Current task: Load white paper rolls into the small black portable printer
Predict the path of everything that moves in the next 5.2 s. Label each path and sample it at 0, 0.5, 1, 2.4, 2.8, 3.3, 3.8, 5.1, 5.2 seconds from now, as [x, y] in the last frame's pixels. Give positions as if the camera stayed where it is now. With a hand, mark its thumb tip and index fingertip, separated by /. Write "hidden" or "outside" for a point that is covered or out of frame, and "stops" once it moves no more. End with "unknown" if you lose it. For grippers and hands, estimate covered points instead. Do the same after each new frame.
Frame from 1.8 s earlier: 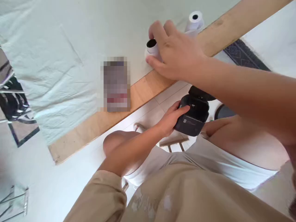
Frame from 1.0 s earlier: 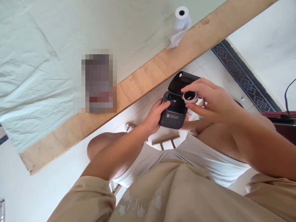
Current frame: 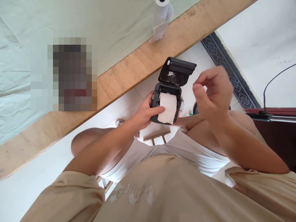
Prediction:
small black portable printer: [168, 94] [168, 102] [163, 101] [165, 101] [164, 101] [161, 106] [163, 108] [160, 107] [160, 106]
white paper roll with wide black core: [168, 102] [168, 116] [161, 115] [167, 101] [165, 107] [180, 95] [129, 35] [119, 47] [119, 47]
white paper roll with narrow core: [161, 17] [161, 17] [161, 17] [161, 17] [161, 17] [161, 17] [161, 17] [210, 55] [200, 81]
left hand: [169, 107]/[163, 94] [169, 107]/[163, 94] [163, 97]/[159, 92] [161, 92]/[160, 97] [165, 97]/[161, 98] [160, 95]/[158, 100] [162, 97]/[160, 101] [157, 95]/[157, 100] [156, 95]/[156, 100]
right hand: [194, 85]/[192, 88] [182, 80]/[175, 78] [164, 103]/[164, 85] [191, 89]/[183, 91] [168, 103]/[166, 104] [177, 98]/[172, 86] [134, 55]/[121, 32] [187, 70]/[221, 56] [185, 93]/[208, 76]

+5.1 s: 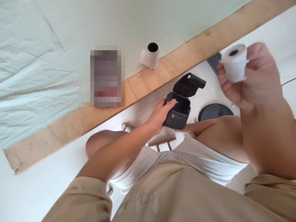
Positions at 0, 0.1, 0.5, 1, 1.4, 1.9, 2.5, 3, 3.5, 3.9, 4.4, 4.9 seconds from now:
small black portable printer: [179, 108] [178, 108] [179, 104] [181, 103] [181, 107] [181, 109] [180, 107] [185, 100] [185, 104] [181, 108] [182, 110] [185, 101]
white paper roll with narrow core: [234, 62] [222, 84] [205, 100] [204, 105] [195, 102] [183, 102] [181, 101] [185, 107] [184, 119] [179, 121] [179, 122] [183, 109]
left hand: [177, 97]/[175, 102] [176, 97]/[173, 102] [179, 94]/[172, 99] [182, 93]/[175, 99] [185, 98]/[176, 101] [182, 98]/[176, 102] [177, 95]/[174, 101] [188, 110]/[178, 101] [189, 110]/[179, 94] [186, 105]/[178, 100] [176, 95]/[174, 102] [184, 98]/[178, 101]
right hand: [213, 74]/[241, 65] [207, 95]/[227, 81] [195, 106]/[197, 100] [197, 106]/[195, 101] [194, 106]/[197, 104] [190, 101]/[187, 103] [186, 101]/[187, 102] [213, 92]/[208, 94] [190, 110]/[188, 105] [181, 111]/[181, 93] [186, 109]/[187, 98] [196, 100]/[192, 104]

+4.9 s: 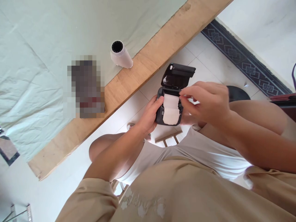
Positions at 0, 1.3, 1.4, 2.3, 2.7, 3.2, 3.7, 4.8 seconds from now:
small black portable printer: [173, 96] [169, 105] [168, 105] [165, 107] [168, 103] [167, 93] [173, 95] [171, 101]
white paper roll with wide black core: [121, 54] [121, 54] [121, 54] [172, 88] [171, 92] [170, 101] [174, 103] [173, 116]
white paper roll with narrow core: [171, 105] [154, 21] [155, 23] stops
left hand: [168, 94]/[167, 96] [165, 96]/[164, 100] [165, 96]/[164, 101] [163, 95]/[163, 100] [164, 90]/[163, 96] [168, 95]/[164, 94] [176, 108]/[167, 94] [172, 96]/[164, 96]
right hand: [182, 93]/[180, 98] [156, 35]/[149, 8] [141, 35]/[131, 2] [171, 96]/[158, 82] [177, 96]/[172, 96] [170, 108]/[173, 112] unknown

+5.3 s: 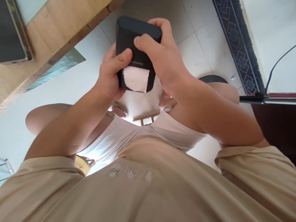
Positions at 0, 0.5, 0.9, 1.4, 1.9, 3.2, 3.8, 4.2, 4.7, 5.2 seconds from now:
small black portable printer: [137, 54] [125, 60] [115, 74] [106, 76] [103, 75] [126, 68] [131, 68] [127, 72] [129, 73] [125, 71]
white paper roll with wide black core: [136, 79] [130, 86] [118, 94] [108, 89] [104, 87] [126, 81] [129, 71] [137, 81] outside outside
left hand: [133, 41]/[135, 49] [113, 53]/[101, 48] [108, 70]/[111, 65] [100, 70]/[105, 72] [94, 67]/[101, 72] [113, 53]/[122, 64] [121, 61]/[128, 70] [123, 67]/[127, 73] [118, 60]/[126, 70] [112, 55]/[124, 67]
right hand: [135, 39]/[146, 27] [127, 40]/[133, 32] [120, 56]/[123, 11] unknown

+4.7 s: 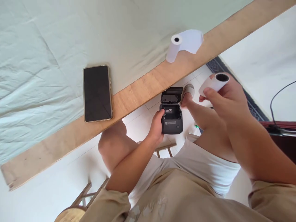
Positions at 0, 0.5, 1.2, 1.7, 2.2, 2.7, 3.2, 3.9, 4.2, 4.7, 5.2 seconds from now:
small black portable printer: [172, 115] [171, 115] [172, 115] [172, 113] [175, 114] [176, 116] [175, 119] [179, 114] [180, 115] [175, 116] [174, 115]
white paper roll with wide black core: [215, 84] [186, 36] [192, 46] stops
white paper roll with narrow core: [174, 48] [174, 48] [157, 42] [195, 116] [203, 113] [196, 113] [179, 113] [179, 119] [180, 120] [175, 129] [174, 127]
left hand: [164, 106]/[166, 112] [165, 105]/[167, 110] [164, 106]/[167, 111] [166, 106]/[169, 110] [170, 106]/[171, 111] [172, 107]/[171, 112] [172, 110]/[170, 113] [181, 123]/[172, 110] [183, 125]/[174, 110] [176, 114]/[170, 110] [164, 103]/[168, 108]
right hand: [198, 90]/[203, 87] [185, 49]/[187, 27] [166, 48]/[154, 31] [191, 116]/[194, 108] [197, 112]/[201, 101] [187, 115]/[189, 102] [181, 115]/[182, 117] [197, 113]/[197, 111] [206, 91]/[198, 87] [174, 118]/[175, 103] [178, 118]/[179, 101]

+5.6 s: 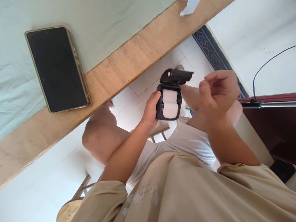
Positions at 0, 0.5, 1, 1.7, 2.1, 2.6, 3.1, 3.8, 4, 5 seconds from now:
small black portable printer: [170, 97] [167, 100] [165, 105] [166, 103] [167, 102] [166, 101] [166, 97] [163, 96] [162, 96] [166, 104]
white paper roll with wide black core: [190, 6] [190, 6] [190, 6] outside outside [194, 78] [186, 84] [186, 85] [186, 84] [168, 99]
white paper roll with narrow core: [170, 99] [171, 102] [211, 73] [138, 22] stops
left hand: [161, 87]/[164, 94] [166, 94]/[164, 97] [161, 94]/[161, 99] [162, 93]/[162, 98] [164, 91]/[162, 96] [162, 91]/[160, 98] [159, 89]/[160, 94] [155, 88]/[158, 94] [154, 87]/[156, 94] [166, 96]/[161, 97]
right hand: [199, 81]/[197, 81] [171, 103]/[168, 97] [191, 80]/[198, 70] [180, 3]/outside outside [195, 76]/[195, 68] [185, 82]/[187, 73] [184, 78]/[186, 75] [188, 76]/[186, 75] [172, 100]/[164, 99]

